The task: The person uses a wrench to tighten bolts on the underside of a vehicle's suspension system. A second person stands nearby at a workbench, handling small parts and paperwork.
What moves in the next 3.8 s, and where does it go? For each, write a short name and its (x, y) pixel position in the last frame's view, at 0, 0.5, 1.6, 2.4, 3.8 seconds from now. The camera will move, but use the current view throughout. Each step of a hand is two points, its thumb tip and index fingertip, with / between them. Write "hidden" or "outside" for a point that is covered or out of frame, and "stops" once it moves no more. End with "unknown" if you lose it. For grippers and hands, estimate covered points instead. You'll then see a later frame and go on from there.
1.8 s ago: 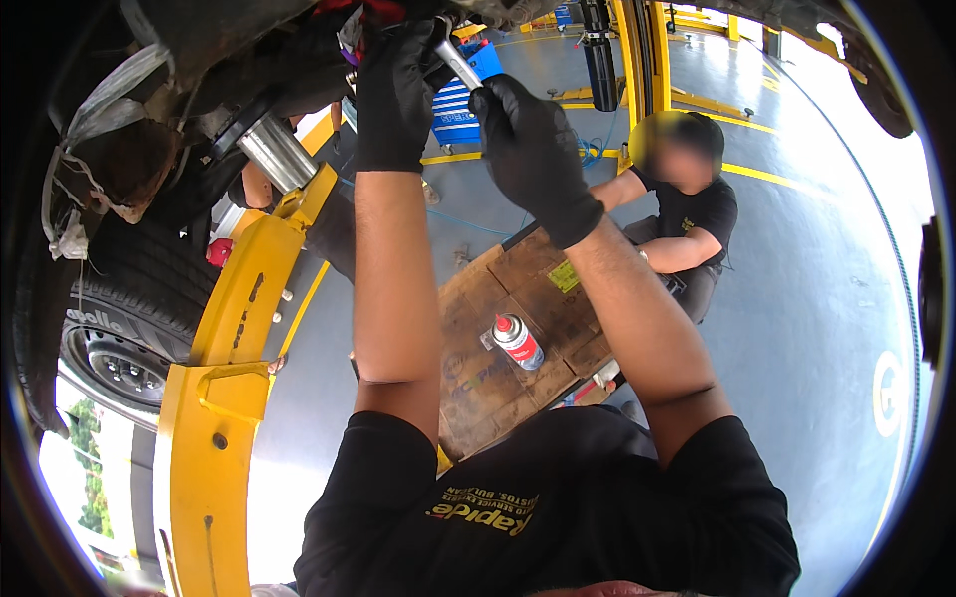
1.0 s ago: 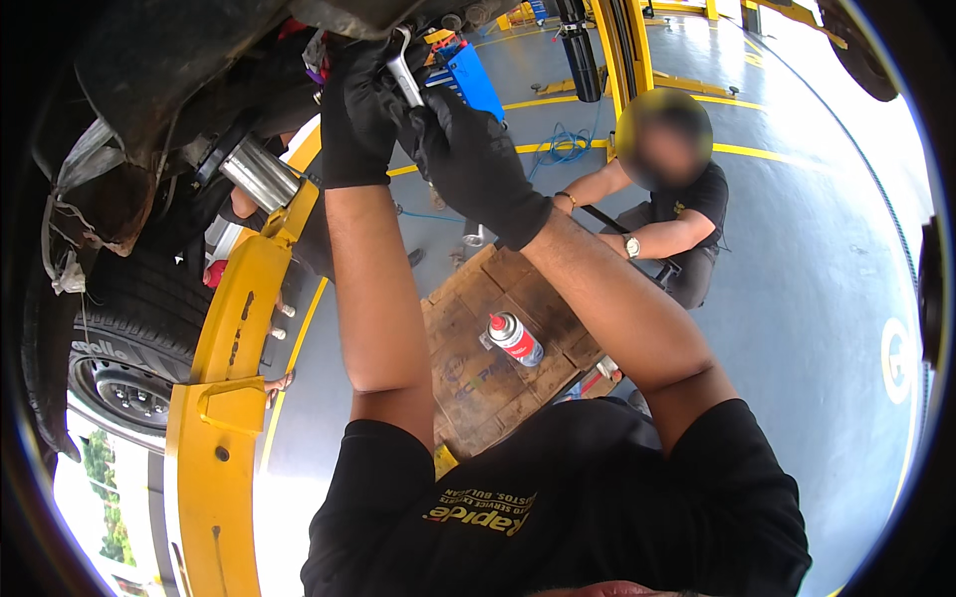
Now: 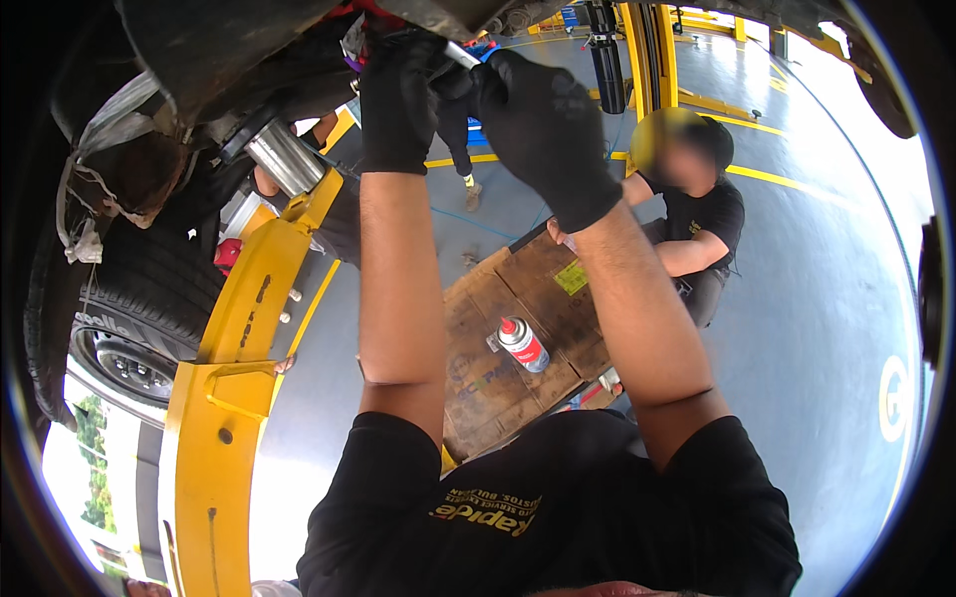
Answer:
chrome box-end wrench: (472, 63) (479, 64) (442, 87) (510, 40) (496, 25)
left hand: (428, 60)/(441, 32) (433, 66)/(439, 35) (447, 33)/(453, 17) (427, 33)/(436, 6) (376, 21)/outside
right hand: (480, 76)/(493, 75) (494, 77)/(497, 68) (446, 112)/(442, 108) (538, 49)/(539, 38) (527, 4)/outside

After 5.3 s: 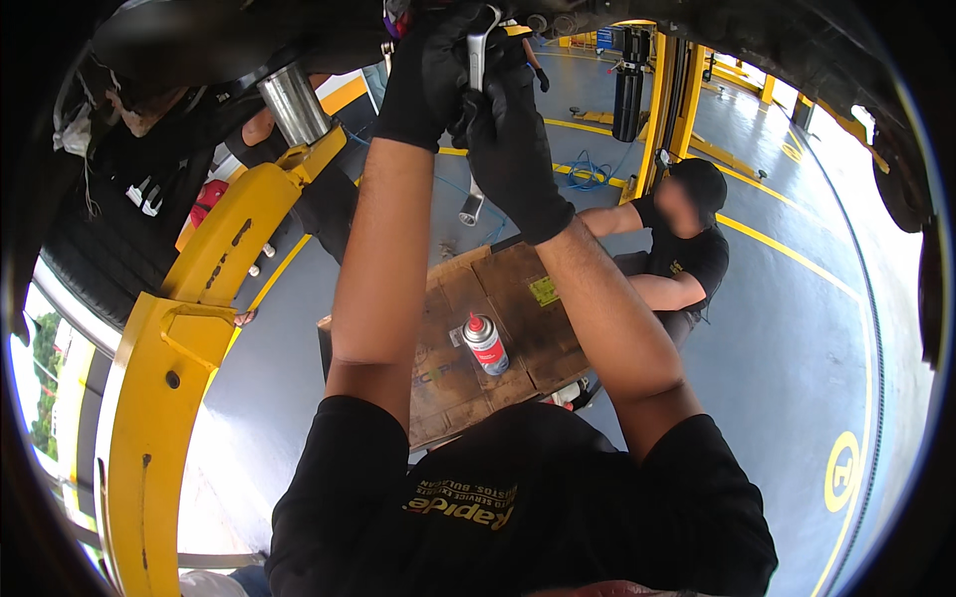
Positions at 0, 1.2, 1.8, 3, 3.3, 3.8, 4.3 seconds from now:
chrome box-end wrench: (476, 81) (481, 67) (523, 28) (487, 68) (487, 78) (665, 74) (492, 67)
left hand: (485, 27)/outside (463, 25)/(483, 4) (442, 11)/outside (482, 44)/(492, 16) (466, 48)/(468, 22) (456, 14)/(472, 12) (463, 12)/(486, 6)
right hand: (479, 101)/(478, 86) (475, 88)/(479, 70) (556, 38)/(563, 13) (477, 88)/(475, 80) (487, 105)/(493, 89) (575, 12)/outside (479, 97)/(490, 85)

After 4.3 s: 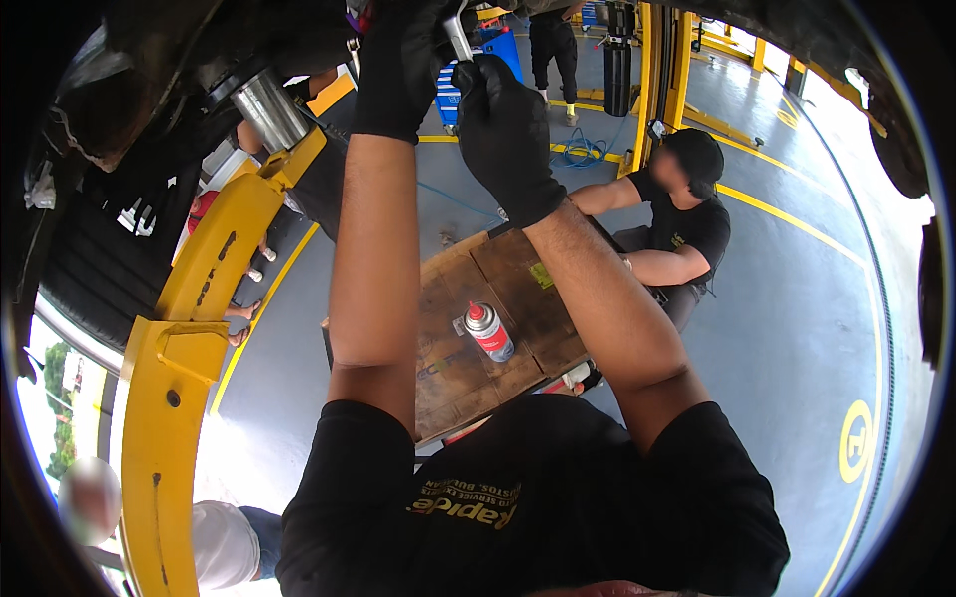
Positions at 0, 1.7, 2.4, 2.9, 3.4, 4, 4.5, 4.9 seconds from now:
chrome box-end wrench: (463, 52) (595, 6) (483, 37) (494, 22) (485, 19) (485, 10) (470, 26) (470, 9)
left hand: outside outside (460, 1)/outside outside outside outside outside (435, 33)/outside
right hand: (453, 84)/(463, 70) outside (484, 55)/(483, 42) (490, 39)/(489, 29) (506, 24)/(507, 11) (507, 26)/(505, 14) (479, 44)/(482, 26) (486, 14)/outside

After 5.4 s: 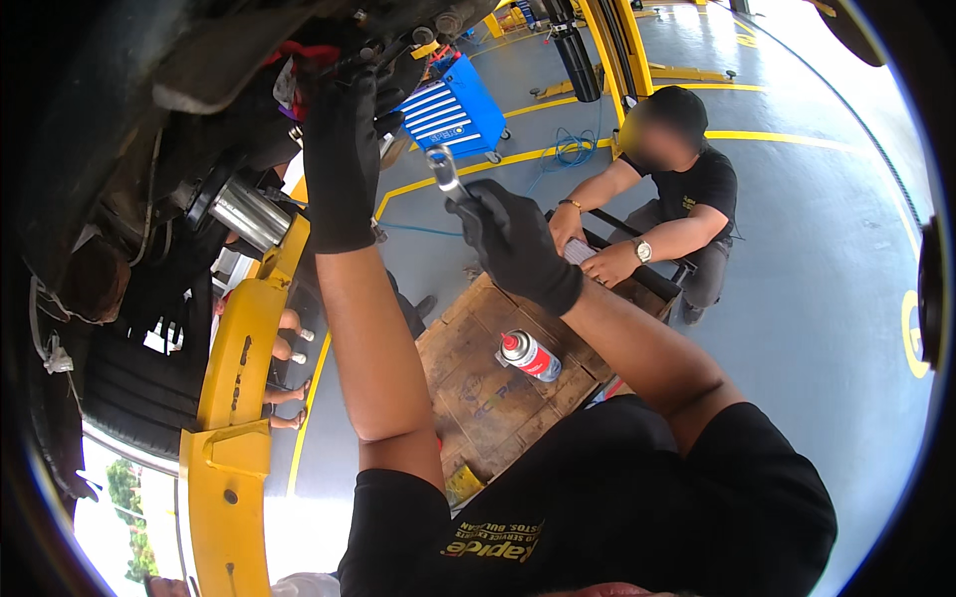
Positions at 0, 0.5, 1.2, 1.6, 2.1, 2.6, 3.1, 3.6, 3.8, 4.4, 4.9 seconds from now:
chrome box-end wrench: (460, 194) (606, 335) (600, 347) (596, 303) (413, 47) (410, 58) (407, 67) (406, 44) (414, 54) (411, 56) (406, 63)
left hand: (365, 93)/(362, 67) (324, 117)/(316, 90) (302, 92)/(299, 67) (395, 162)/(379, 139) (363, 73)/(351, 45) (364, 49)/(368, 33) (364, 61)/(355, 30) (349, 48)/(336, 27) (349, 45)/(343, 19) (350, 50)/(353, 23) (344, 53)/(342, 29)
right hand: (459, 217)/(458, 197) (610, 339)/(607, 336) (603, 347)/(600, 346) (603, 311)/(593, 307) (429, 45)/(434, 22) (419, 28)/(428, 14) (417, 78)/(420, 68) (408, 26)/(419, 15) (422, 50)/(427, 39) (419, 57)/(428, 57) (407, 81)/(414, 74)

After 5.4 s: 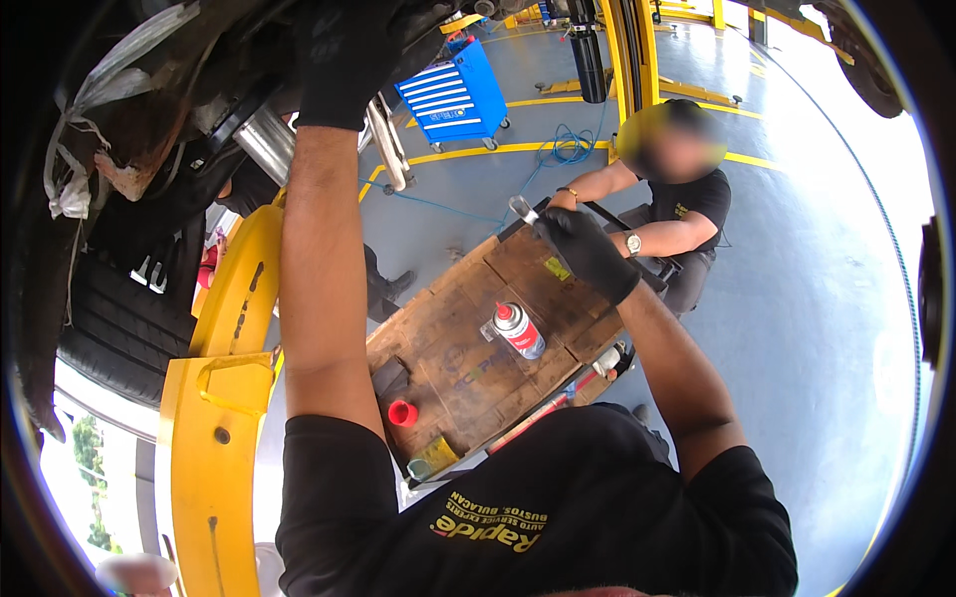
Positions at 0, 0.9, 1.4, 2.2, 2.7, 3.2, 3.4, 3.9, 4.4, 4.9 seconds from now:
chrome box-end wrench: (538, 222) (579, 329) (578, 339) (577, 340) (577, 340) stops
left hand: (416, 2)/outside (375, 22)/(376, 7) (357, 29)/(366, 2) (365, 44)/(369, 18) (372, 41)/(369, 18) (388, 38)/(370, 25) (389, 39)/(367, 22) (379, 55)/(366, 30) (363, 54)/(351, 23) (477, 349)/(443, 327)
right hand: (540, 227)/(541, 231) (577, 326)/(581, 325) (577, 336)/(581, 337) (576, 337)/(581, 340) (576, 337)/(581, 341) (576, 338)/(580, 340) (575, 337)/(580, 338) (575, 336)/(579, 337) (574, 337)/(577, 337) (571, 337)/(572, 332)

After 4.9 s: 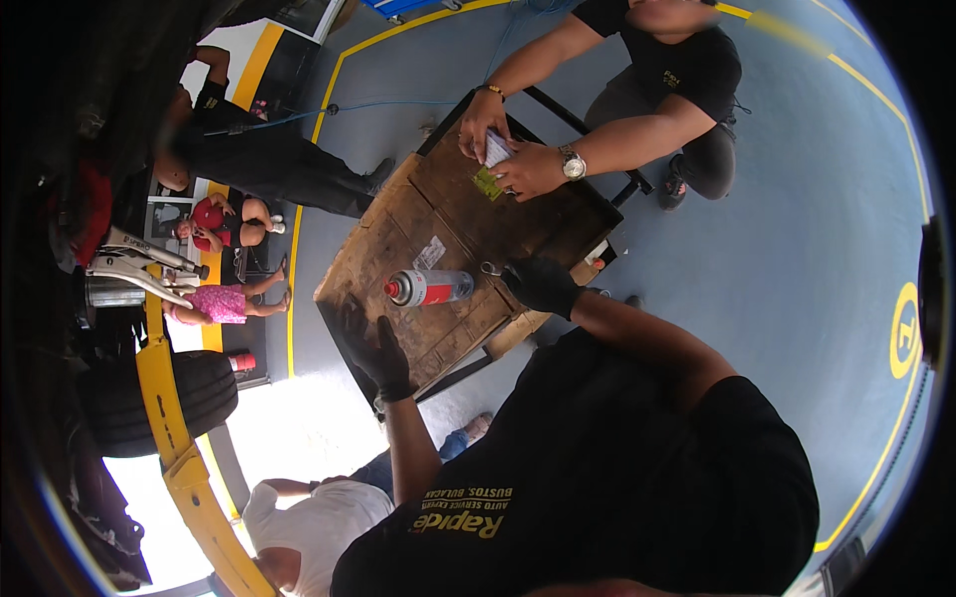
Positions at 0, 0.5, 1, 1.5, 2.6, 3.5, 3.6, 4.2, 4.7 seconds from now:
chrome box-end wrench: (505, 275) (508, 272) (514, 268) (515, 267) (510, 270) (344, 207) (294, 212) (66, 163) (97, 157)
left hand: (384, 317)/(343, 306) (443, 277)/(388, 272) (462, 275)/(412, 264) (459, 285)/(427, 278) (470, 298)/(454, 291) (230, 278)/(207, 280) (199, 281)/(175, 288) (74, 196)/(57, 184) (84, 170)/(80, 151)
right hand: (506, 274)/(509, 266) (508, 274)/(503, 257) (516, 269)/(516, 261) (514, 271)/(513, 262) (508, 278)/(510, 269) (367, 230)/(369, 216) (310, 226)/(311, 210) (56, 202)/(52, 159) (105, 171)/(112, 133)

